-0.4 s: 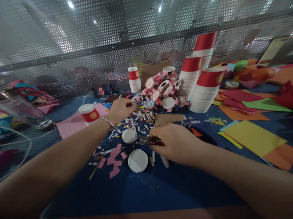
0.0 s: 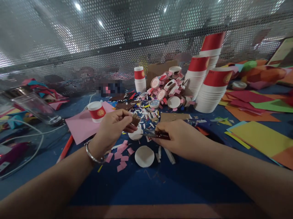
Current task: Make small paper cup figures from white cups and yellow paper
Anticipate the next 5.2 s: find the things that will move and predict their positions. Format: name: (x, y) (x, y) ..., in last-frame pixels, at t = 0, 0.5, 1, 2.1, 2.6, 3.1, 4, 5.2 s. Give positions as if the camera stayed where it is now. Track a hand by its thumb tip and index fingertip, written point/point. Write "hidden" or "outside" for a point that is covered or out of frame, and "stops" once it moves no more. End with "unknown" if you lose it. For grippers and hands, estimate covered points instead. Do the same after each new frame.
dark-handled scissors: (157, 135) (148, 124) (147, 127) (148, 125) (155, 129) (174, 131) (180, 147) (180, 147)
small cardboard piece: (135, 120) (137, 123) (140, 130) (140, 122) (136, 116) (135, 120) (138, 124) (136, 118)
blue hot glue gun: (204, 131) (204, 131) (204, 131) (204, 131) (204, 131) (204, 129) (204, 128) (169, 112)
left hand: (134, 118)/(133, 118) (142, 127)/(140, 123) (147, 131)/(140, 131) (142, 123)/(141, 123) (134, 116)/(135, 117) (134, 121)/(135, 120) (137, 121)/(136, 122) (137, 120)/(137, 117)
right hand: (155, 138)/(161, 141) (146, 126)/(163, 134) (145, 127)/(155, 137) (148, 123)/(167, 133) (151, 130)/(165, 138) (169, 134)/(182, 142) (207, 133)/(211, 130) (163, 124)/(174, 134)

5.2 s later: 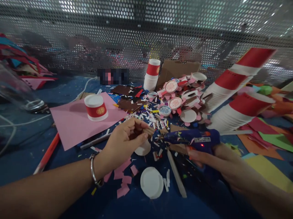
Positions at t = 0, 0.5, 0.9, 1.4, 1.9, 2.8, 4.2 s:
small cardboard piece: (149, 131) (151, 137) (152, 139) (151, 139) (152, 139) (152, 139) (144, 123)
blue hot glue gun: (198, 139) (194, 143) (194, 146) (196, 148) (198, 150) (200, 152) (208, 132)
left hand: (151, 135)/(149, 129) (153, 142)/(154, 135) (152, 144)/(153, 138) (153, 143)/(154, 138) (153, 143)/(154, 138) (154, 143)/(154, 138) (146, 126)/(142, 120)
right hand: (185, 151)/(194, 162) (182, 156)/(174, 147) (183, 159)/(173, 142) (185, 157)/(176, 145) (188, 160)/(179, 147) (190, 163)/(186, 150) (199, 138)/(210, 154)

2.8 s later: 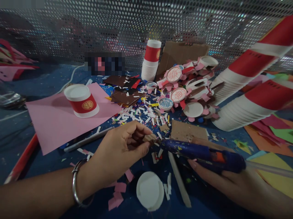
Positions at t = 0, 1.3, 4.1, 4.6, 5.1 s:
small cardboard piece: (151, 139) (140, 120) (158, 159) stops
blue hot glue gun: (207, 155) (217, 130) hidden (204, 137) (206, 141)
dark brown paper sheet: hidden hidden (125, 98) (131, 95) (142, 83)
left hand: (153, 145)/(153, 138) (143, 124)/(138, 117) (130, 122)/(130, 108) (127, 124)/(132, 97) (138, 137)/(150, 102)
right hand: (194, 165)/(189, 149) (206, 137)/(218, 155) unknown

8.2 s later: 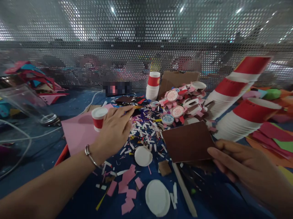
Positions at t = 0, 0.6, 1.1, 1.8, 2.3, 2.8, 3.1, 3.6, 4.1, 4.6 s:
dark brown paper sheet: (189, 142) (188, 142) (185, 145) (142, 108) (136, 111) stops
yellow paper sheet: (134, 108) (129, 111) (150, 127) (149, 128) (149, 127) (149, 120) (150, 116) (171, 140) (184, 150) (169, 156)
left hand: (131, 120)/(135, 110) (132, 117)/(133, 115) (147, 134)/(149, 131) (131, 116)/(131, 119) (141, 135)/(145, 131) (142, 130)/(147, 126) (142, 126)/(145, 122) (152, 152)/(169, 149) (168, 150)/(173, 135) (164, 162)/(164, 134)
right hand: (208, 146)/(224, 172) (206, 149)/(221, 170) (203, 148)/(216, 169) (198, 152)/(201, 165) (199, 157)/(201, 167) (198, 156)/(200, 167) (198, 156)/(199, 166) (196, 154)/(196, 166) (199, 154)/(207, 169) (191, 165)/(197, 176)

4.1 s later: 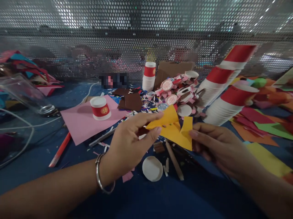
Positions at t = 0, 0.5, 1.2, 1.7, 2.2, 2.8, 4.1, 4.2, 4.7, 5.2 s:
dark-handled scissors: (185, 156) (185, 156) (185, 156) (197, 150) (182, 126) (178, 128) (177, 129) (177, 129) (172, 135) (171, 138)
yellow paper sheet: (173, 128) (160, 133) (156, 126) (154, 117) (146, 118) (158, 125) (159, 130) (159, 130) (154, 140) (154, 148)
left hand: (159, 128)/(164, 116) (156, 139)/(157, 117) (152, 133)/(153, 115) (145, 123)/(157, 106) (147, 121)/(135, 112) (158, 129)/(144, 119) (159, 133)/(148, 121) (158, 135)/(152, 125) (156, 123)/(157, 125) (159, 126)/(152, 132)
right hand: (185, 131)/(192, 144) (179, 140)/(184, 149) (194, 166)/(197, 168) (196, 155)/(204, 163) (181, 123)/(182, 128) (176, 129)/(174, 134) (176, 132)/(179, 139) (177, 132)/(179, 139) (173, 140)/(177, 147) (172, 141)/(175, 149)

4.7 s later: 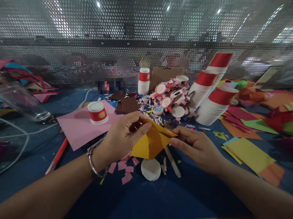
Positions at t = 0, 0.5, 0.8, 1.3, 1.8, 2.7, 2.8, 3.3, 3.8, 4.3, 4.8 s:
dark-handled scissors: (168, 135) (167, 137) (166, 138) (166, 139) (166, 139) (166, 140) (166, 141) (166, 142) (166, 141) (173, 131) (175, 126)
yellow paper sheet: (151, 140) (151, 147) (151, 148) (151, 151) (152, 156) (155, 160) (155, 161) (155, 163) (156, 163) (137, 110) (144, 121)
left hand: (152, 123)/(153, 125) (155, 126)/(149, 133) (155, 127)/(148, 134) (154, 130)/(146, 135) (156, 132)/(149, 138) (159, 135)/(151, 141) (159, 135)/(151, 140) (160, 136)/(151, 142) (161, 136)/(153, 141) (126, 106)/(125, 107) (158, 131)/(153, 134)
right hand: (168, 138)/(172, 145) (167, 140)/(171, 147) (168, 142)/(167, 147) (168, 142)/(167, 148) (168, 142)/(169, 149) (168, 144)/(171, 151) (168, 143)/(170, 150) (167, 145)/(168, 151) (169, 146)/(171, 151) (174, 134)/(177, 139) (177, 134)/(179, 134)

